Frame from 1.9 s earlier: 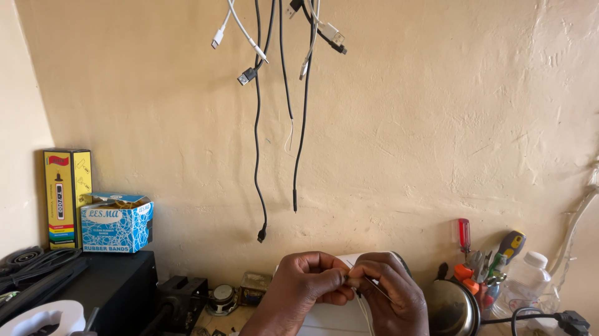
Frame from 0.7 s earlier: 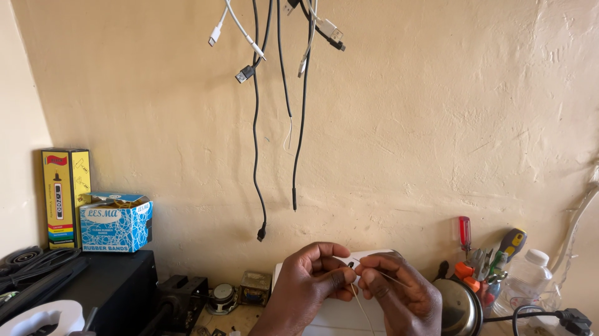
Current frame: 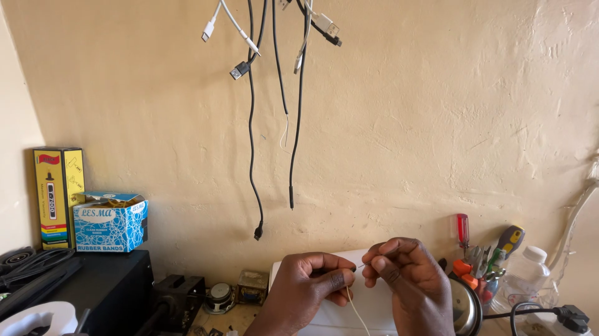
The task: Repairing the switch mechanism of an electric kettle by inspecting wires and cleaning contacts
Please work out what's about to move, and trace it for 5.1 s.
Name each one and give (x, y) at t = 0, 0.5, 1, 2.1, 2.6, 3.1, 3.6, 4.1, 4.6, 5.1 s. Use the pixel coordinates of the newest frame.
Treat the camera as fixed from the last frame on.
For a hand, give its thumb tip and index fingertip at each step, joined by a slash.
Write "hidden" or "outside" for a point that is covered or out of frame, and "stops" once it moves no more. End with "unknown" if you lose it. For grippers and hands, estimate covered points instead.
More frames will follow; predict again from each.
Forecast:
white insulated wire with small black tip: (354, 304) (355, 305) (355, 306) (360, 301) (364, 306) (361, 305) (365, 306) stops
thin bare metal wire: (376, 259) (380, 256) (384, 254) (381, 251) (371, 242) (357, 247) (361, 245) (358, 251) (362, 252) (380, 241)
left hand: (352, 274)/(356, 269) (352, 275)/(357, 273) (353, 274)/(356, 273) (355, 271)/(353, 268) (351, 270)/(352, 269) (340, 280)/(348, 268) (357, 274)/(357, 278) (353, 285)/(356, 278) stops
right hand: (378, 260)/(381, 255) (373, 259)/(377, 257) (371, 262)/(377, 258) (368, 255)/(362, 266) (361, 265)/(356, 275) (361, 273)/(352, 275) (366, 268)/(362, 270) (371, 278)/(363, 279) (368, 275)/(361, 278) (362, 279)/(362, 279)

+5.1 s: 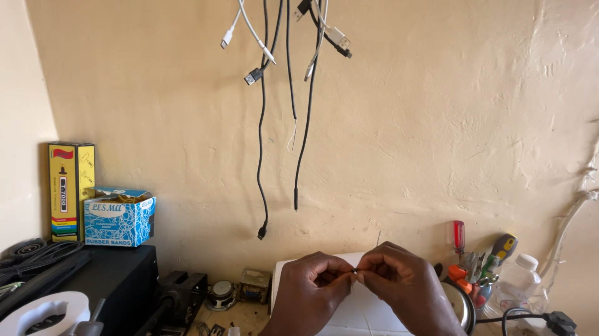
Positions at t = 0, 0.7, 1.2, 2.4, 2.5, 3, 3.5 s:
thin bare metal wire: (378, 242) (377, 245) (370, 247) (363, 245) (363, 246) (362, 246) (371, 245)
left hand: (352, 279)/(354, 275) (346, 279)/(351, 273) (345, 279)/(339, 285) (355, 276)/(346, 284) (353, 272)/(350, 279) stops
right hand: (360, 277)/(360, 277) (355, 275)/(353, 277) (354, 275)/(352, 285) (357, 264)/(356, 277) stops

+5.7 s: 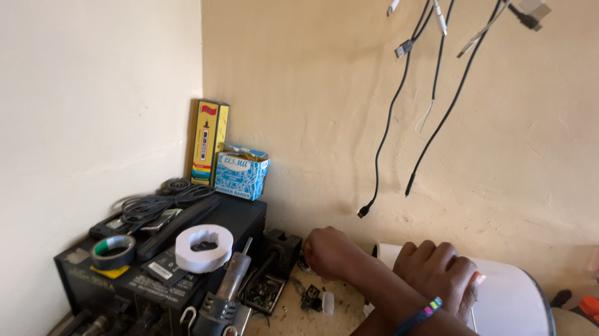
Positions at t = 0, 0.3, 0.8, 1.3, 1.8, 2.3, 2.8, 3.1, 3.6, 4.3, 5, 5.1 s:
white insulated wire with small black tip: (473, 317) (481, 334) (480, 335) (454, 328) hidden hidden hidden hidden hidden hidden hidden hidden
black kettle switch mechanism: hidden hidden (314, 296) (465, 235) (465, 233) (469, 240) (466, 246) (467, 246) (459, 237) (464, 231) (467, 235) (467, 236)
left hand: outside (484, 280)/(470, 283) (484, 287)/(473, 286) (450, 258)/(450, 259) (458, 225)/(465, 234) (468, 236)/(473, 235) (461, 241)/(457, 239) (463, 240)/(460, 238) (455, 233)/(464, 221) (463, 237)/(453, 222) (462, 242)/(455, 224) (465, 243)/(456, 226)
right hand: (317, 256)/(314, 272) (322, 289)/(310, 297) (337, 287)/(324, 291) (475, 237)/(475, 228) (478, 238)/(473, 229) (482, 247)/(470, 224) (478, 251)/(466, 232) (479, 250)/(466, 232) (481, 248)/(469, 234) (476, 246)/(474, 235) (485, 253)/(487, 247) (483, 252)/(489, 248)

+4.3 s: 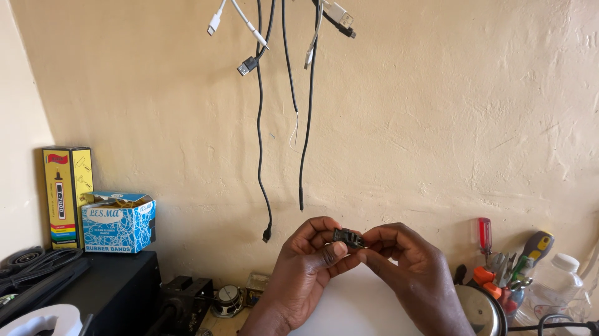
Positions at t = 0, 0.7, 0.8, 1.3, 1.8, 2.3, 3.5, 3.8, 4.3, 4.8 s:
black kettle switch mechanism: (348, 239) (351, 243) (351, 244) (350, 240) (349, 240) (335, 230) (307, 252) (257, 235) (271, 248) (271, 249)
white electric kettle: (363, 304) (363, 304) (363, 304) (363, 304) (363, 304) (363, 304) (400, 311) (391, 317) (392, 311) (392, 311)
left hand: (345, 247)/(337, 232) (347, 251)/(341, 234) (350, 252)/(342, 235) (347, 250)/(350, 226) (346, 249)/(351, 227) (334, 238)/(334, 221) (306, 258)/(309, 242) (259, 245)/(259, 231) (273, 255)/(276, 242) (271, 256)/(274, 241)
right hand: (361, 252)/(360, 240) (369, 258)/(368, 251) (368, 257)/(370, 252) (364, 252)/(364, 243) (365, 252)/(364, 242) (366, 271)/(363, 271) (454, 331)/(442, 298) outside/(436, 293) outside (271, 334)/(278, 331)

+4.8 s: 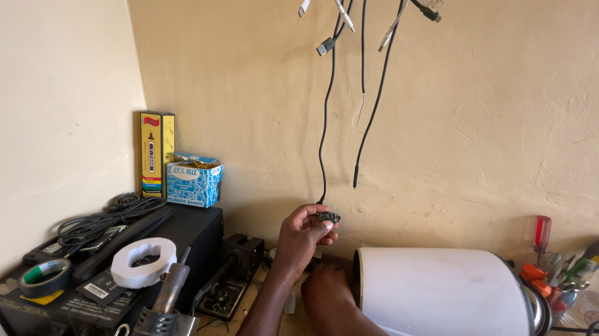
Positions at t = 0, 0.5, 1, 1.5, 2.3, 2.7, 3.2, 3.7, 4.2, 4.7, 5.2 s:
black kettle switch mechanism: (328, 217) (314, 204) (317, 209) (329, 213) (396, 213) (384, 211) (389, 211) stops
green-backed sandpaper piece: hidden hidden hidden (368, 225) (433, 211) (425, 227) (424, 230) (427, 232) (425, 233) stops
left hand: (328, 223)/(330, 211) (315, 213)/(315, 199) (321, 217)/(318, 205) (338, 223)/(329, 207) (408, 229)/(393, 210) (394, 226)/(384, 209) (397, 229)/(389, 205) (390, 222)/(388, 212) (386, 218)/(387, 215) (386, 220)/(384, 214) (387, 221)/(385, 208)
right hand: (313, 294)/(319, 293) (336, 266)/(336, 270) (318, 279)/(314, 281) (387, 223)/(389, 214) (448, 189)/(451, 183) (405, 214)/(401, 203) (406, 218)/(404, 209) (406, 217)/(404, 213) (404, 217)/(402, 213) (401, 216)/(401, 214) (400, 220)/(399, 220)

